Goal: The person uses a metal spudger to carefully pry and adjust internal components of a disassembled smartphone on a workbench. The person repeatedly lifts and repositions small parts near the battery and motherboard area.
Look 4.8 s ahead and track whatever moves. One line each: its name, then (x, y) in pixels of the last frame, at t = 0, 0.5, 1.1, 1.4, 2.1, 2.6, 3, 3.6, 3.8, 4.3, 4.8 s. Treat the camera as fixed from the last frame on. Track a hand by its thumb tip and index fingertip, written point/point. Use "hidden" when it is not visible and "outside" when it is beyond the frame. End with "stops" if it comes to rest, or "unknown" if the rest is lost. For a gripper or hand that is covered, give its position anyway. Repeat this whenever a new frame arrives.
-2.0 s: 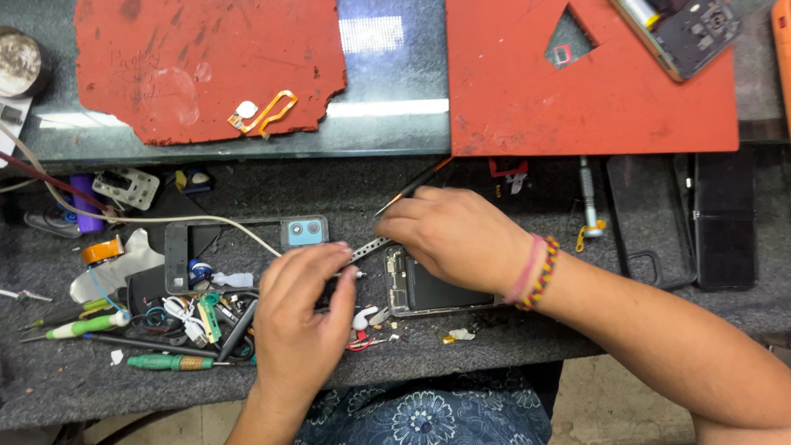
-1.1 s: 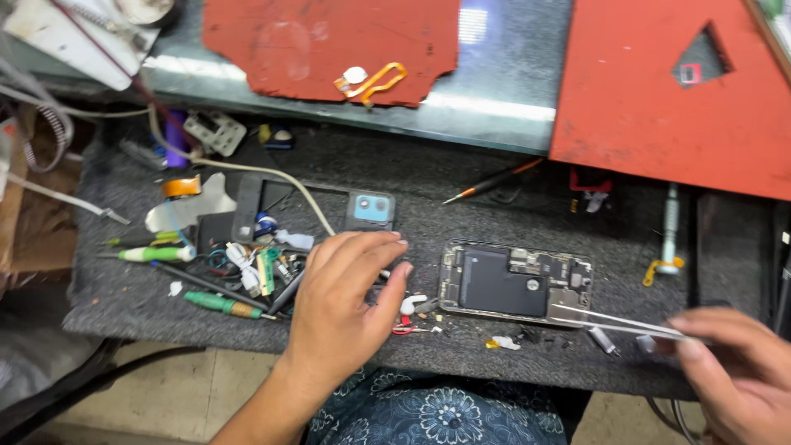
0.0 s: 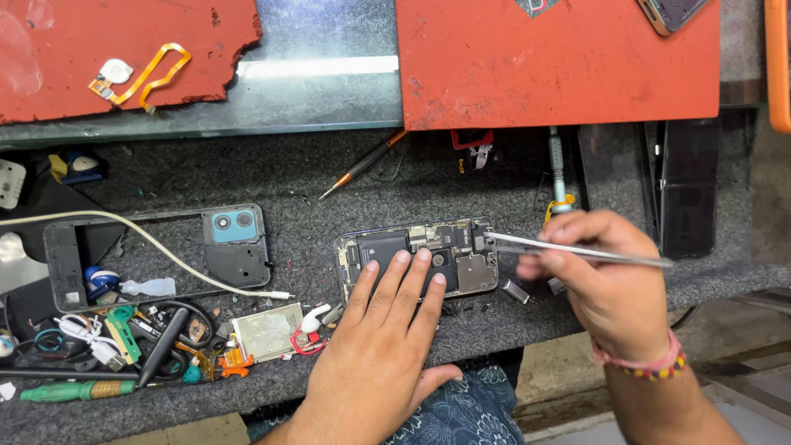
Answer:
metal tweezers: (581, 251) (542, 254) (537, 250) (537, 243) (547, 250) (491, 241) (493, 238) (529, 237) (503, 238) (480, 239) (495, 242)
right hand: (552, 253)/(561, 242) (507, 248)/(525, 245) (499, 243)/(516, 242) (501, 239)/(511, 238) (508, 218)/(503, 203) (460, 232)/(461, 214) (465, 233)/(474, 216) (492, 222)/(498, 207) (478, 232)/(473, 214) (480, 234)/(482, 229) (473, 236)/(483, 223)

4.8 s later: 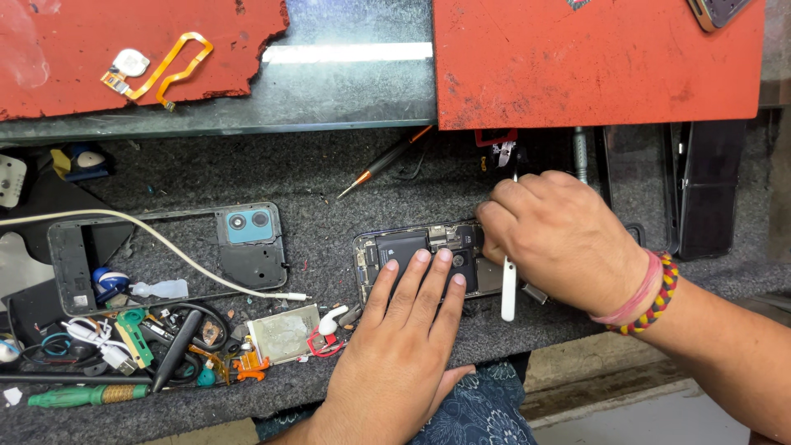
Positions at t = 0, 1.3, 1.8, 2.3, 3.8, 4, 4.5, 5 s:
metal tweezers: (512, 245) (565, 263) (570, 256) (556, 275) (527, 240) (536, 238) (579, 256) (562, 245)
right hand: (488, 238)/(500, 225) (511, 247)/(529, 246) (514, 239)/(531, 242) (503, 246)/(523, 248) (501, 234)/(509, 216) (511, 237)/(521, 218) (517, 247)/(532, 246) (502, 235)/(524, 237)

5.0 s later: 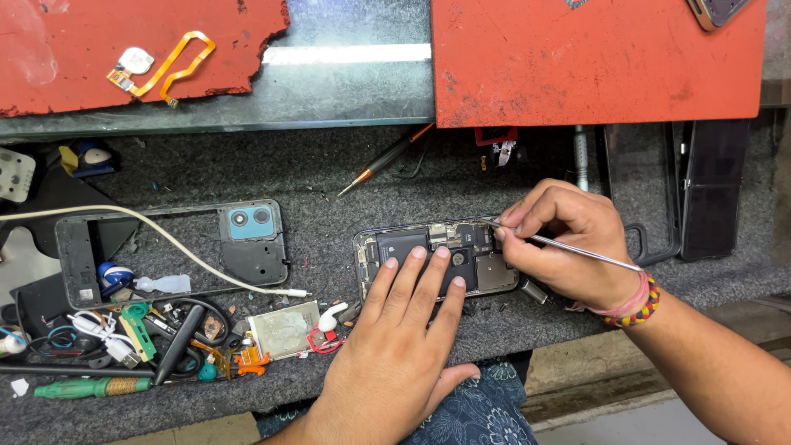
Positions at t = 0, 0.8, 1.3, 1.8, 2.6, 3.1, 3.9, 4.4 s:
metal tweezers: (564, 246) (558, 240) (551, 236) (566, 248) (556, 247) stops
left hand: (478, 383)/(460, 283) (482, 385)/(444, 278) stops

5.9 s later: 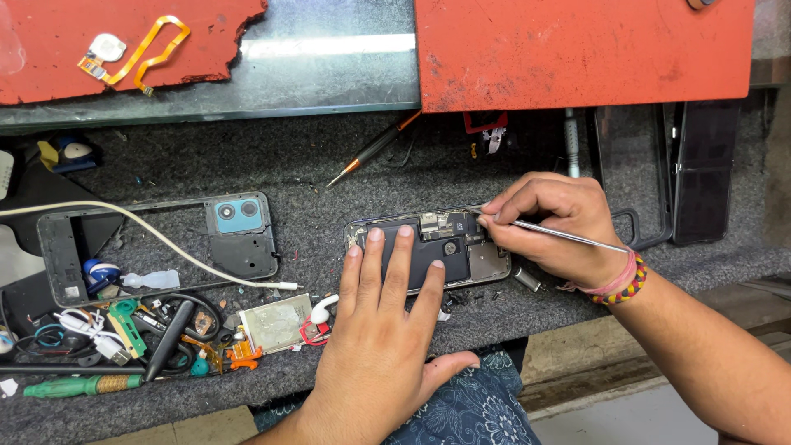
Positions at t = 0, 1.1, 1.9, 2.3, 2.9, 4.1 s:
metal tweezers: (549, 231) (583, 233) (496, 235) (511, 240) (569, 233) (538, 227)
right hand: (491, 225)/(504, 224) (517, 207)/(516, 209) (469, 222)/(467, 203) (479, 216)/(484, 204) (506, 233)/(519, 227) (485, 224)/(500, 227)

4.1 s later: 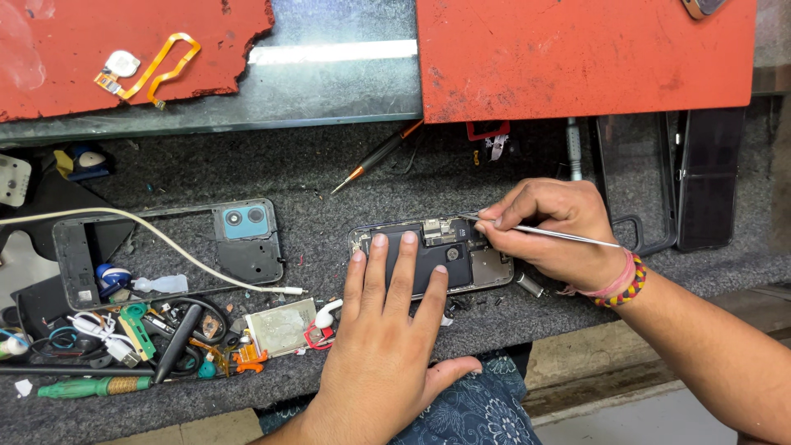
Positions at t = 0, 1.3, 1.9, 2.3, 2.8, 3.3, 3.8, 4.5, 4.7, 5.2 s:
metal tweezers: (541, 231) (542, 229) (534, 230) (529, 232) (543, 227) (536, 233) (533, 227) (549, 240) (567, 233) (540, 239)
right hand: (488, 229)/(503, 231) (488, 228)/(501, 229) (482, 230)/(494, 229) (479, 232)/(487, 229) (485, 229)/(500, 228) (480, 228)/(491, 227) (480, 230)/(489, 228) (492, 212)/(478, 195) (500, 231)/(509, 225) (492, 239)/(508, 234)

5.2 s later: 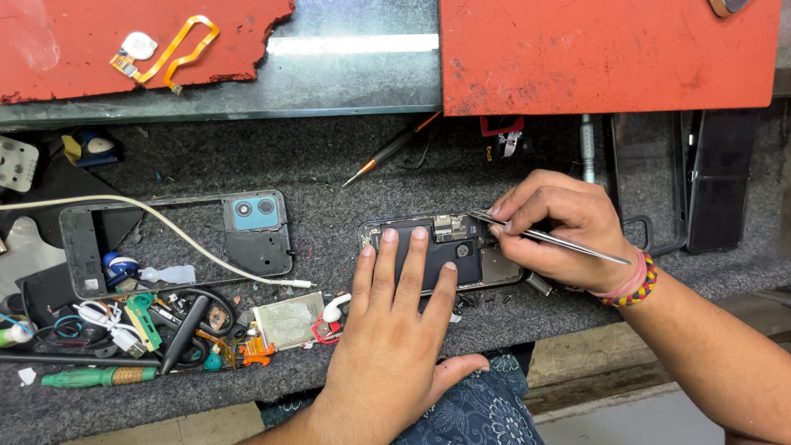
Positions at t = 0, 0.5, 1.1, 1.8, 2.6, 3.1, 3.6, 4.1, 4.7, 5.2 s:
metal tweezers: (549, 239) (548, 242) (545, 235) (532, 232) (536, 232) (526, 234) (517, 239) (516, 235) (493, 238) (528, 242)
right hand: (500, 237)/(517, 233) (496, 238)/(514, 238) (494, 234)/(512, 233) (487, 231)/(502, 228) (484, 230)/(502, 229) (477, 233)/(490, 230) (467, 236)/(480, 232) (469, 234)/(479, 229) (457, 229)/(454, 202) (475, 203)/(485, 194)

